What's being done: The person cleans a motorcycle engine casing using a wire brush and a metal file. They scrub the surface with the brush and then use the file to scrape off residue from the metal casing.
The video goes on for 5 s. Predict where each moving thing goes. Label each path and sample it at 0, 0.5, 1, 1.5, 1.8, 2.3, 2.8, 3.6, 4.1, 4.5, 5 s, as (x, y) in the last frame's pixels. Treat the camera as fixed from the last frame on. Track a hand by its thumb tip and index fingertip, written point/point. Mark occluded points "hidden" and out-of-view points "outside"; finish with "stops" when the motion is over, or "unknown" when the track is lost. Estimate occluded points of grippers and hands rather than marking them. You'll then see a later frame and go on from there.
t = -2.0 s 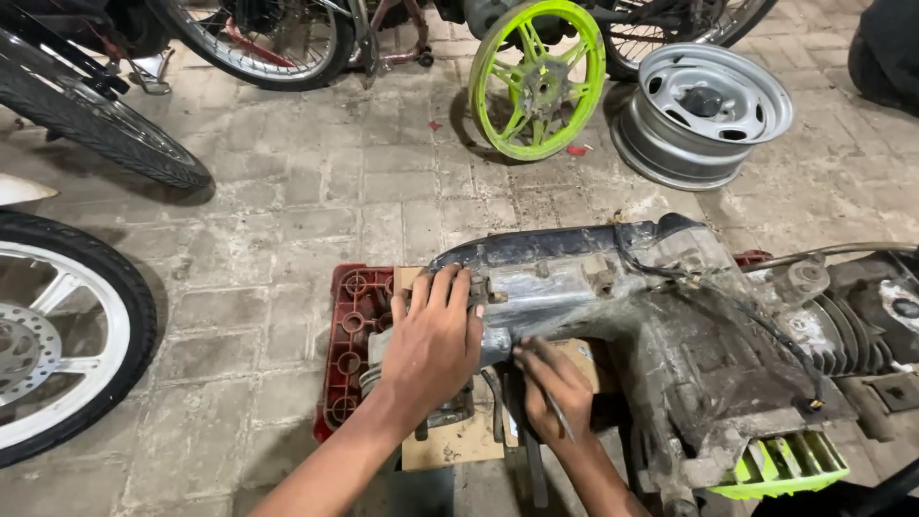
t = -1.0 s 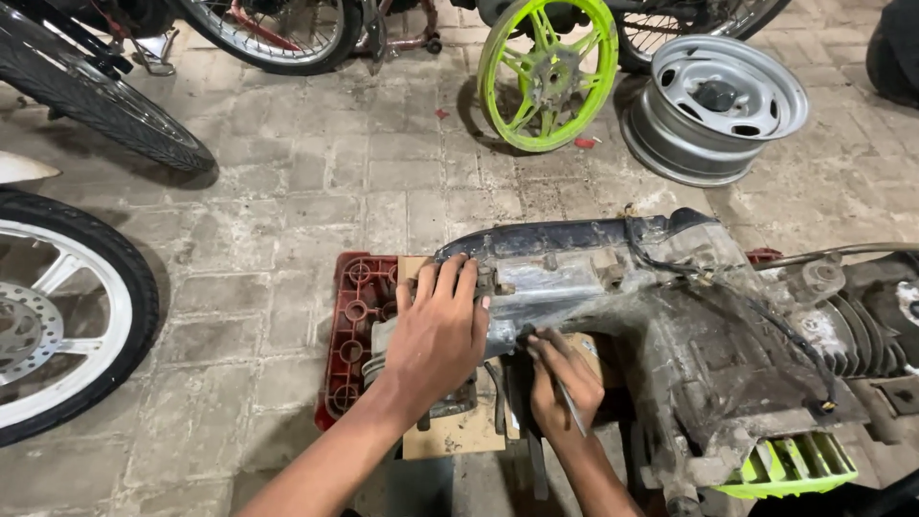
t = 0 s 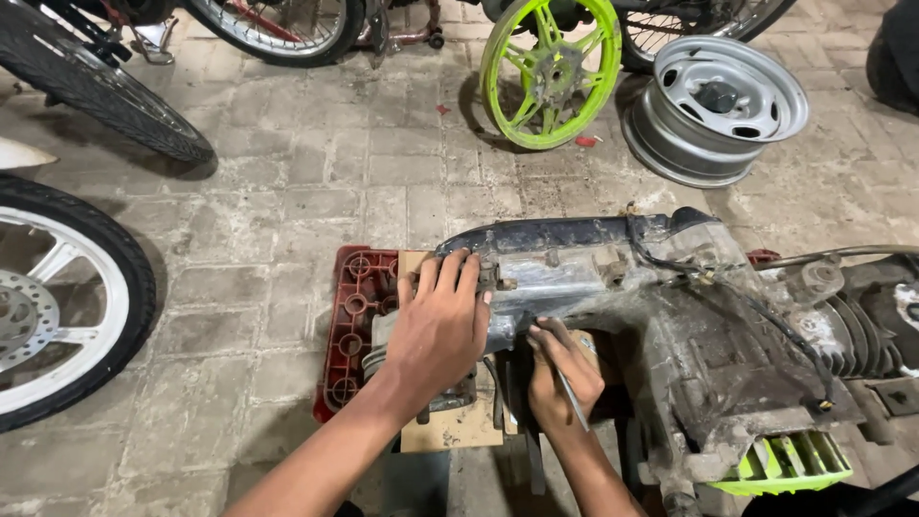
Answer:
right hand: (539, 346)/(537, 328) (542, 352)/(538, 333) (554, 341)/(555, 330) (540, 356)/(531, 340) (543, 352)/(538, 334) (540, 346)/(536, 333) (549, 336)/(548, 319) (538, 358)/(531, 338) stops

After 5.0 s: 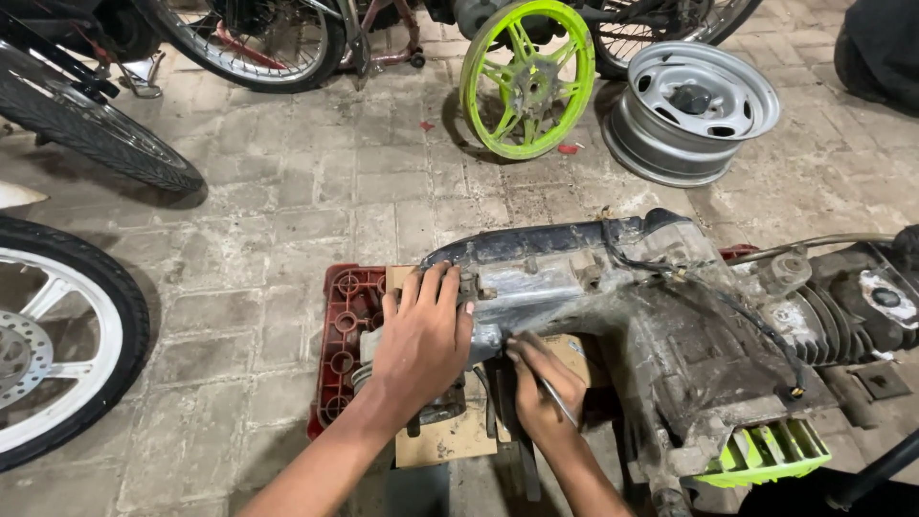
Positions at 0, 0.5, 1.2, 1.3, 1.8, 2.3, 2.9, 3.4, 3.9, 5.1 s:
thin metal file: (546, 385) (545, 383) (548, 386) (549, 382) (565, 378) (573, 371) (566, 382) (555, 383) (556, 381) (545, 364)
right hand: (519, 360)/(512, 344) (515, 355)/(514, 339) (517, 360)/(514, 345) (517, 357)/(513, 343) (528, 349)/(529, 332) (532, 339)/(532, 328) (529, 352)/(526, 336) (522, 359)/(516, 348) (522, 358)/(519, 347) (504, 338)/(497, 325)

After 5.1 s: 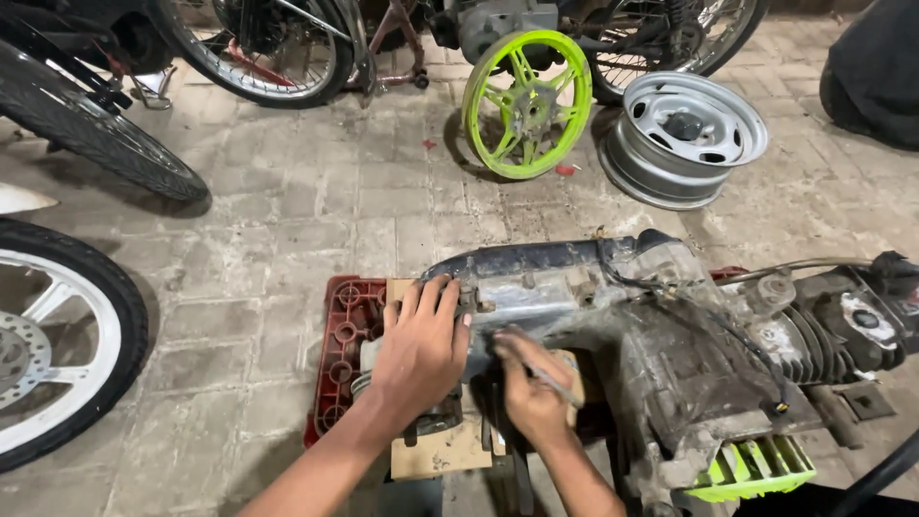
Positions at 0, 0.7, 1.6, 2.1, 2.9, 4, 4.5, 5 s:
thin metal file: (541, 376) (517, 363) (522, 371) (535, 376) (502, 394) (542, 378) (525, 370) (530, 367)
right hand: (502, 351)/(495, 337) (483, 345)/(483, 328) (485, 352)/(481, 331) (500, 347)/(501, 331) (487, 370)/(479, 344) (508, 359)/(506, 343) (490, 361)/(485, 345) (492, 346)/(492, 330)

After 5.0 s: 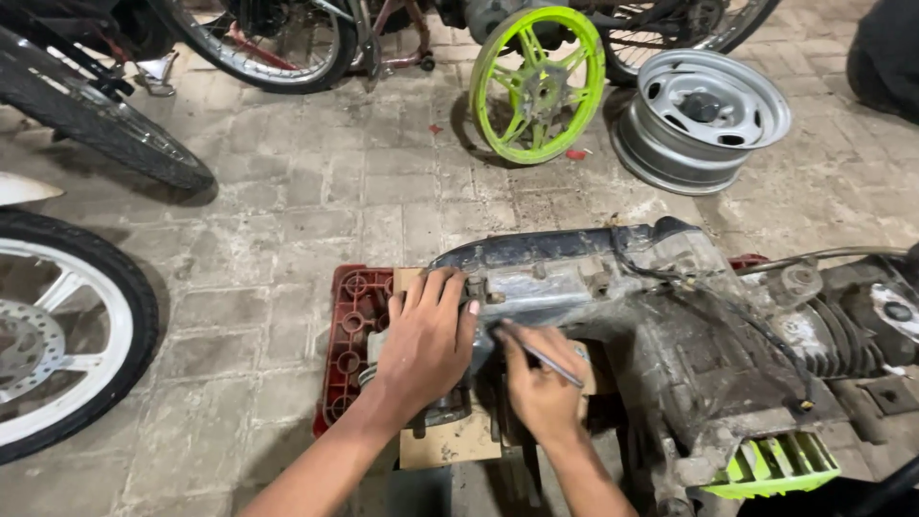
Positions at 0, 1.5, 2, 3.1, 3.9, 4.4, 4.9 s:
thin metal file: (541, 358) (512, 385) (516, 385) (531, 387) (541, 388) (544, 384) (515, 389)
right hand: (503, 336)/(503, 320) (493, 362)/(482, 354) (498, 354)/(490, 346) (512, 352)/(504, 339) (526, 350)/(520, 336) (537, 348)/(535, 332) (499, 353)/(494, 343)

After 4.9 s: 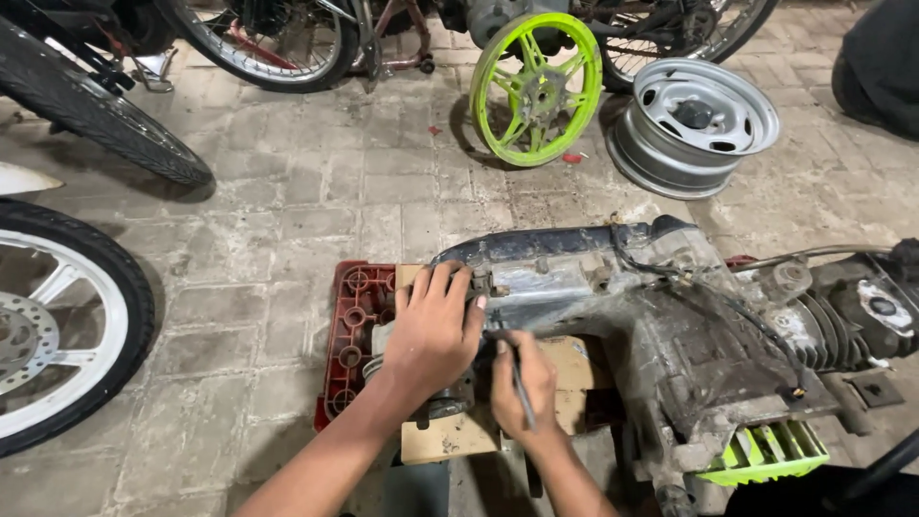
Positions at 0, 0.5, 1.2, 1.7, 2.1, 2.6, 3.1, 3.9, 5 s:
thin metal file: (518, 382) (555, 375) (546, 378) (553, 387) (528, 513) (656, 464) (633, 315) (522, 332) (549, 285)
left hand: (480, 301)/(468, 268) (482, 299)/(469, 266) (483, 300)/(469, 266) (498, 311)/(465, 262) (532, 304)/(522, 221) (523, 311)/(518, 231) (493, 302)/(469, 242) (486, 323)/(477, 248) (482, 330)/(455, 259)
right hand: (503, 347)/(497, 337) (542, 332)/(538, 316) (533, 340)/(530, 327) (530, 363)/(524, 358) (518, 509)/(526, 499) (651, 440)/(631, 401) (609, 321)/(609, 311) (502, 333)/(509, 328) (527, 294)/(524, 300)

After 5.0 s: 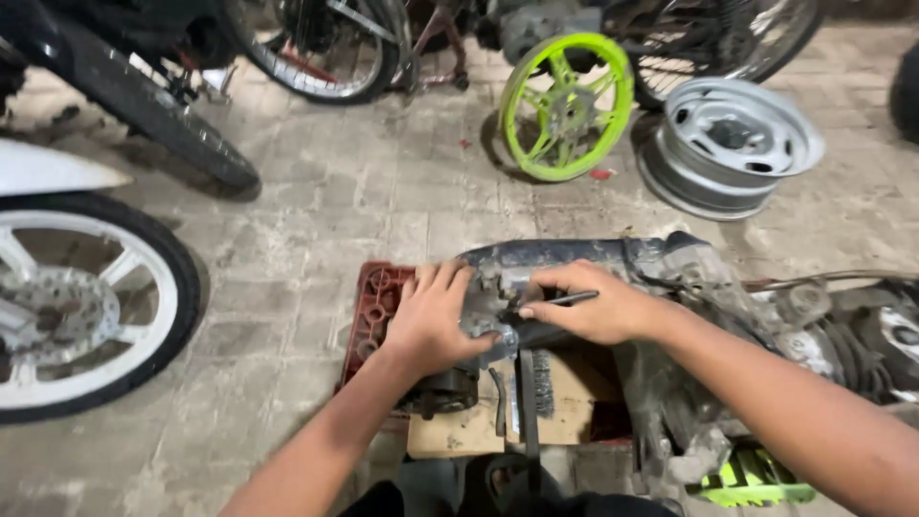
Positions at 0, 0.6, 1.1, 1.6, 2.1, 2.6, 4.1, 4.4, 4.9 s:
thin metal file: (557, 300) (540, 321) (528, 305) (531, 305) (530, 303) (539, 304) (531, 315) (531, 320) (533, 322)
right hand: (535, 308)/(532, 314) (515, 326)/(506, 328) (509, 315)/(499, 314) (509, 315)/(507, 319) (502, 316)/(502, 318) (512, 320)/(519, 326) (514, 321)/(497, 319) (507, 324)/(487, 318) (507, 325)/(490, 319)

